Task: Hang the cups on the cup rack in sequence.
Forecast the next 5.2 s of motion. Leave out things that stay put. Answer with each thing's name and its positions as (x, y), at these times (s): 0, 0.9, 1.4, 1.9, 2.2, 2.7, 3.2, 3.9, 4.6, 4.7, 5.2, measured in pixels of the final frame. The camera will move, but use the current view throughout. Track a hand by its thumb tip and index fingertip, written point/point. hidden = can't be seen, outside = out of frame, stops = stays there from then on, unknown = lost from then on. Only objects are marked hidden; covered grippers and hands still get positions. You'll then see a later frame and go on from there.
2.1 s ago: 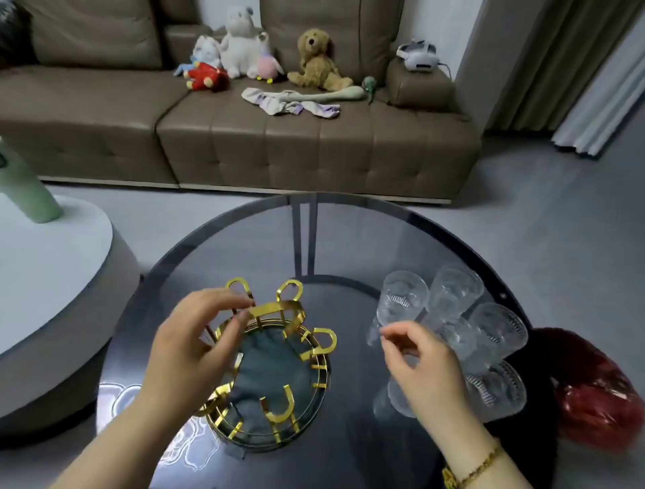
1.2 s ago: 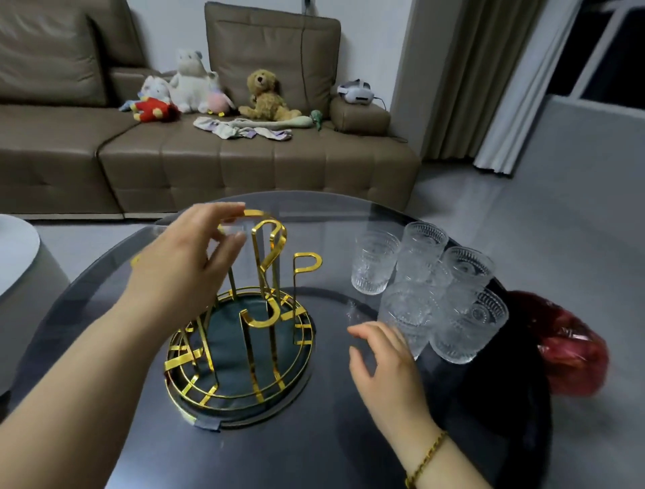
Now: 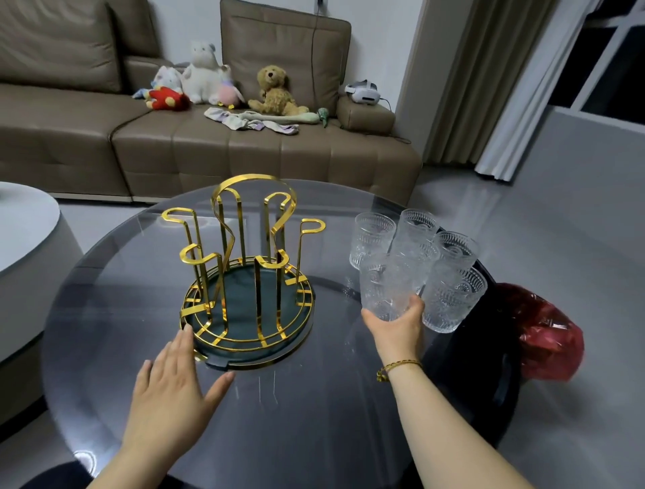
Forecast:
clear ribbed glass cup: (387, 287) (394, 205) (327, 223) (318, 249) (320, 253) (324, 259) stops
clear ribbed glass cup: (451, 297) (451, 297) (451, 297) (451, 297) (451, 297) (451, 297) (451, 297) (460, 287) (346, 222) (328, 221) (276, 253)
left hand: (234, 358)/(181, 314) (240, 321)/(197, 281) (243, 319)/(199, 280) (239, 324)/(200, 280) (239, 325)/(201, 282) (252, 334)/(225, 313) (304, 416)/(301, 383) (302, 411)/(301, 372) (234, 358)/(206, 302) stops
right hand: (362, 308)/(407, 291) (389, 215)/(418, 168) (317, 225)/(322, 167) (305, 251)/(317, 197) (302, 250)/(315, 197) (399, 276)/(419, 253) (416, 308)/(491, 300) (423, 302)/(480, 288) (340, 262)/(342, 187) (325, 255)/(321, 180) (267, 276)/(257, 208)

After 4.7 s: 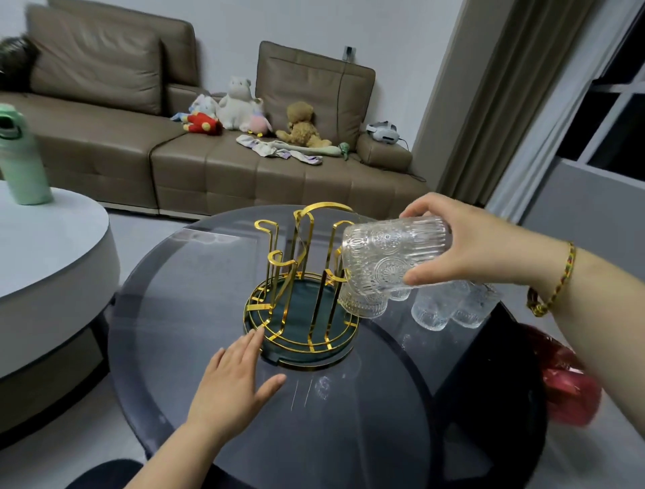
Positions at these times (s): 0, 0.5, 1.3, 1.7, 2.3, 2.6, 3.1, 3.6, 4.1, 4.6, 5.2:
clear ribbed glass cup: (396, 253) (335, 276) (328, 302) stops
clear ribbed glass cup: (435, 305) (435, 305) (435, 305) (435, 305) (435, 305) (435, 305) (437, 295) (465, 262) (434, 213) (383, 182) (345, 212)
left hand: (290, 365)/(259, 314) (286, 365)/(260, 314) (285, 364)/(260, 313) (283, 366)/(261, 318) (366, 436)/(369, 390) (388, 397)/(368, 375) (378, 408)/(368, 373) (370, 441)/(368, 392) (300, 356)/(269, 316) (293, 358)/(271, 300) (297, 337)/(274, 346)
right hand: (399, 281)/(395, 219) (336, 295)/(326, 236) (317, 310)/(303, 246) (320, 295)/(316, 235) (457, 324)/(485, 298) (437, 317)/(477, 299) (414, 305)/(449, 299) (447, 278)/(477, 251) (430, 222)/(457, 206) (376, 182)/(388, 152) (345, 220)/(335, 186)

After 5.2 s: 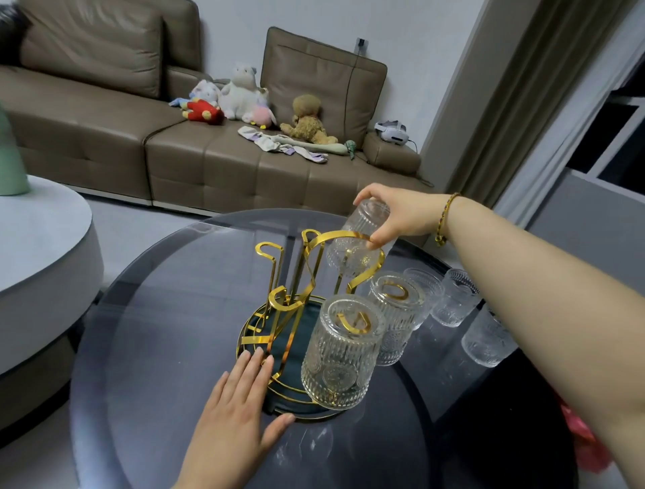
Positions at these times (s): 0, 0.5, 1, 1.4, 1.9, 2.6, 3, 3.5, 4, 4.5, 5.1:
clear ribbed glass cup: (361, 237) (351, 264) (352, 267) (358, 262) stops
clear ribbed glass cup: (423, 295) (423, 295) (423, 295) (423, 295) (423, 295) (416, 298) (436, 282) (435, 206) (338, 183) (315, 222) (300, 251)
left hand: (300, 394)/(270, 389) (301, 388)/(275, 366) (296, 387)/(269, 368) (299, 433)/(273, 342) (318, 410)/(277, 344) (318, 397)/(273, 351) (320, 404)/(278, 347) (299, 405)/(273, 343) (293, 402)/(274, 345) (271, 417)/(266, 345) (288, 395)/(265, 349)
right hand: (362, 248)/(350, 205) (351, 271)/(333, 235) (356, 274)/(338, 226) (403, 254)/(394, 211) (421, 337)/(451, 312) (393, 313)/(439, 293) (413, 299)/(451, 281) (436, 227)/(461, 189) (337, 184)/(342, 136) (311, 222)/(310, 182) (300, 257)/(293, 219)

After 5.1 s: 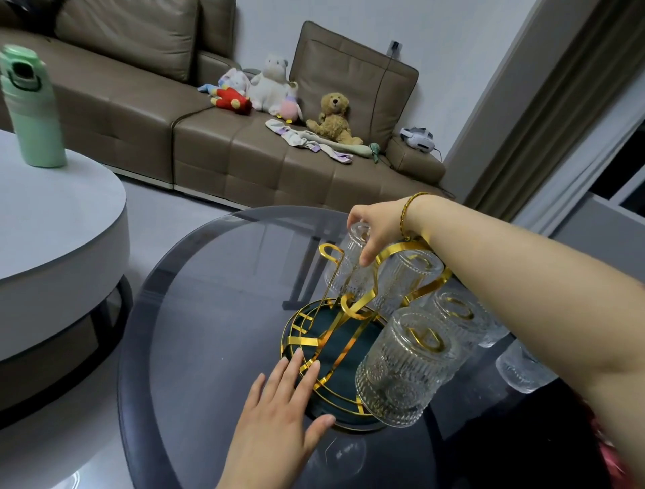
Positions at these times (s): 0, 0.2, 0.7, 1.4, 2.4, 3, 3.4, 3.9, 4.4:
clear ribbed glass cup: (353, 257) (353, 257) (366, 259) stops
clear ribbed glass cup: (525, 367) (525, 367) (525, 367) (525, 367) (533, 362) (534, 281) (401, 213) (327, 256) (317, 282)
left hand: (338, 406)/(319, 357) (337, 405)/(319, 355) (343, 405)/(322, 347) outside/(354, 424) outside/(359, 403) (370, 441)/(324, 360) (339, 423)/(319, 359) stops
right hand: (356, 264)/(346, 223) (354, 265)/(345, 222) (380, 229)/(382, 206) (559, 393)/(593, 380) (509, 377)/(549, 365) (534, 317)/(559, 263) (413, 235)/(419, 170) (326, 260)/(312, 213) (315, 287)/(301, 243)

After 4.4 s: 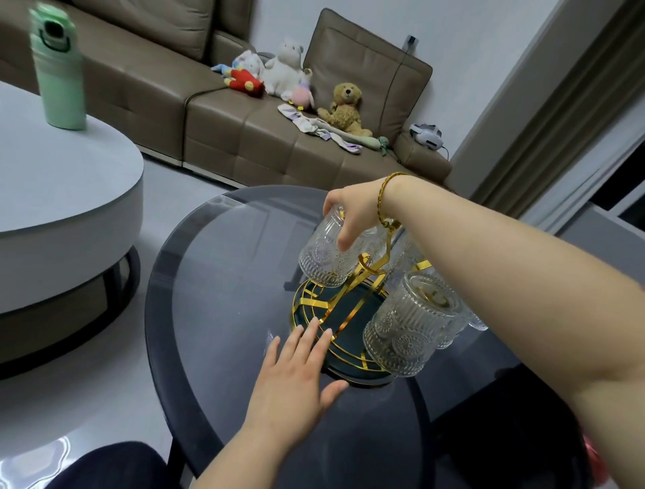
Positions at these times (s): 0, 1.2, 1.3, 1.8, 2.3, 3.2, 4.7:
clear ribbed glass cup: (478, 322) (478, 322) (478, 322) (478, 322) (498, 307) (483, 226) (350, 296)
left hand: (347, 370)/(330, 314) (451, 458)/(451, 434) (447, 471)/(450, 431) (464, 441)/(436, 412) (463, 443)/(435, 415) (301, 376)/(285, 339) (301, 382)/(289, 345)
right hand: (333, 250)/(320, 211) (565, 331)/(558, 319) (549, 343)/(548, 333) (469, 314)/(515, 312) (483, 320)/(506, 312) (503, 228)/(518, 166) (347, 293)/(343, 232)

